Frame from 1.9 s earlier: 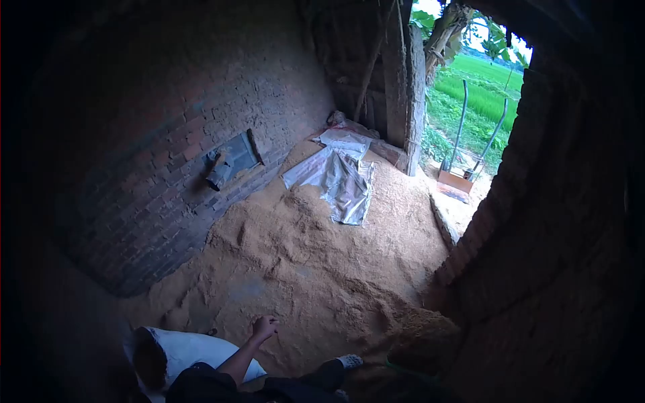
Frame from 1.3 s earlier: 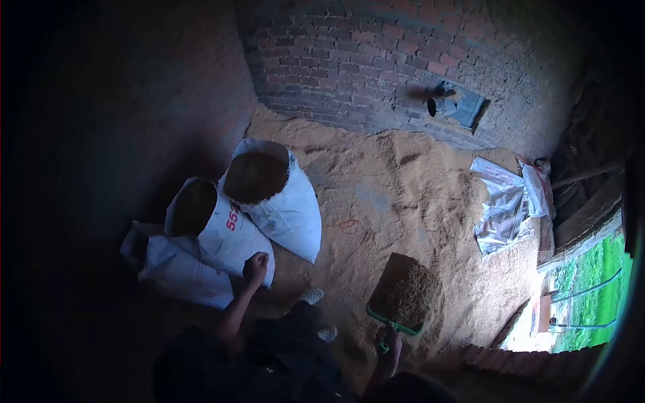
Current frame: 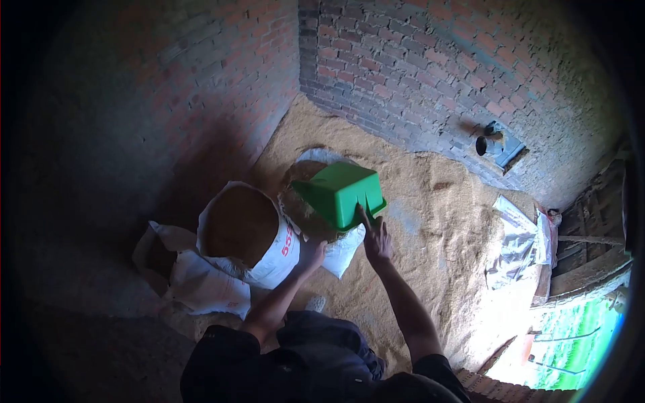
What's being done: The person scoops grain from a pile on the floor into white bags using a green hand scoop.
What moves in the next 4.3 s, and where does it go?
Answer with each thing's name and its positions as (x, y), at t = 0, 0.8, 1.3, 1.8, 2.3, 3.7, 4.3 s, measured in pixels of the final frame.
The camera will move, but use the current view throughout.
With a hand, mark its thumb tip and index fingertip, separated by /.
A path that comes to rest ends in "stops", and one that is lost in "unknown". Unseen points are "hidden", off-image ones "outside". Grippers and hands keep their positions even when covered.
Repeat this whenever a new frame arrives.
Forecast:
green plastic hand scoop: (345, 195) (386, 382) (325, 398) (328, 383) (334, 380) (363, 386) (352, 382)
white woven grain bag: (322, 214) (363, 329) stops
left hand: (323, 246)/(323, 247) (368, 300)/(381, 284) (387, 351)/(404, 345) (379, 350)/(383, 345) (387, 364)/(389, 352) (376, 383)/(380, 380) (376, 356)/(385, 348)
right hand: (373, 230)/(363, 207) (360, 378)/(355, 376) (295, 381)/(296, 378) (297, 373)/(294, 369) (302, 369)/(301, 364) (335, 372)/(333, 369) (320, 371)/(317, 367)

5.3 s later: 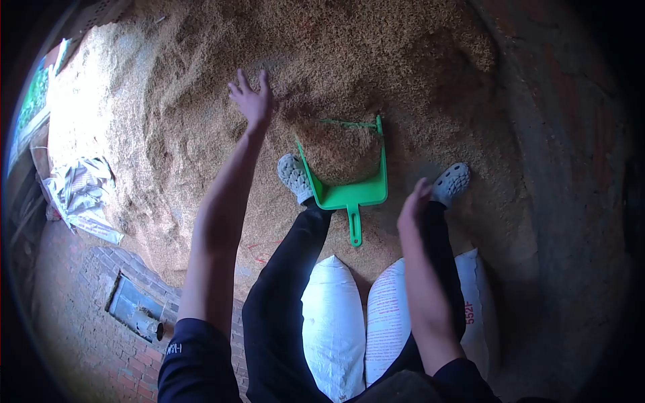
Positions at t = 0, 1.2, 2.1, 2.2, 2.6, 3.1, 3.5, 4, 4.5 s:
green plastic hand scoop: (345, 171) (345, 171) (345, 171) (345, 171) (345, 171) (345, 171) (349, 208) (304, 245) outside
left hand: (269, 72)/(238, 70) (301, 117)/(275, 102) (345, 65)/(305, 43) (351, 4)/outside (360, 68)/(347, 46) (354, 184)/(351, 155) (340, 195)/(337, 164) (229, 240)/(230, 233) (291, 385)/(294, 383)
right hand: (425, 178)/(431, 186) (447, 122)/(459, 124) (482, 92)/(472, 86) (488, 53)/(474, 43) (402, 65)/(403, 54) (400, 165)/(421, 156) (336, 218)/(342, 216) (350, 254)/(364, 252) outside

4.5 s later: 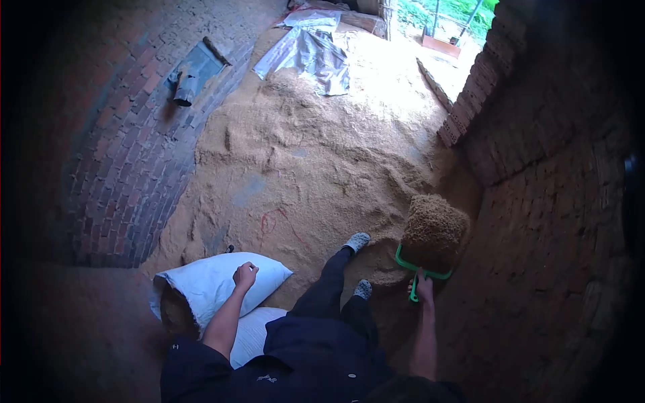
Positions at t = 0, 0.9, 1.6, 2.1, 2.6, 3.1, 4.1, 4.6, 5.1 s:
green plastic hand scoop: (430, 245) (198, 274) (156, 277) (147, 300) (182, 373) (193, 373) stops
white woven grain bag: (216, 289) (218, 282) (217, 282) (223, 282) (206, 281) (225, 268) (235, 250) (243, 270) (242, 264)
left hand: (257, 269)/(253, 270) (209, 323)/(199, 323) (201, 309)/(193, 307) (201, 302)/(195, 296) (195, 315)/(191, 314) (197, 325)/(208, 336) (200, 315)/(209, 315) (202, 305)/(207, 308) (191, 315)/(203, 323)
right hand: (420, 267)/(415, 278) (219, 291)/(230, 295) (181, 287)/(182, 276) (159, 281)/(157, 277) (184, 362)/(191, 361) (167, 275)/(170, 260) (182, 229)/(192, 225) (188, 237)/(199, 233) (182, 238)/(192, 229)

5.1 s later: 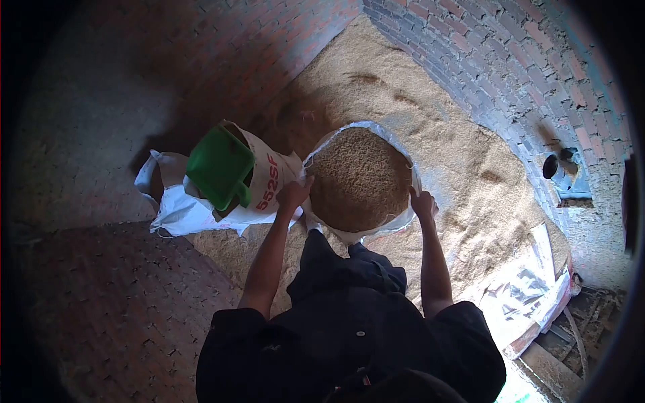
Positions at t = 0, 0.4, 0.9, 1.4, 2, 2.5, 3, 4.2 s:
white woven grain bag: (360, 181) (355, 174) (350, 183) (351, 181) (343, 167) (347, 174) (343, 180) (336, 187)
left hand: (307, 178)/(296, 184) (304, 163)/(304, 174) (299, 154)/(294, 169) (301, 164)/(296, 176) (288, 153)/(284, 163) (286, 159)/(280, 166) (280, 166)/(274, 180) (285, 200)/(275, 198)
right hand: (412, 187)/(419, 198) (414, 180)/(409, 190) (406, 187)/(402, 199) (404, 192)/(407, 206) (400, 175)/(398, 184) (411, 180)/(402, 193) (401, 182)/(398, 199) (385, 196)/(391, 199)

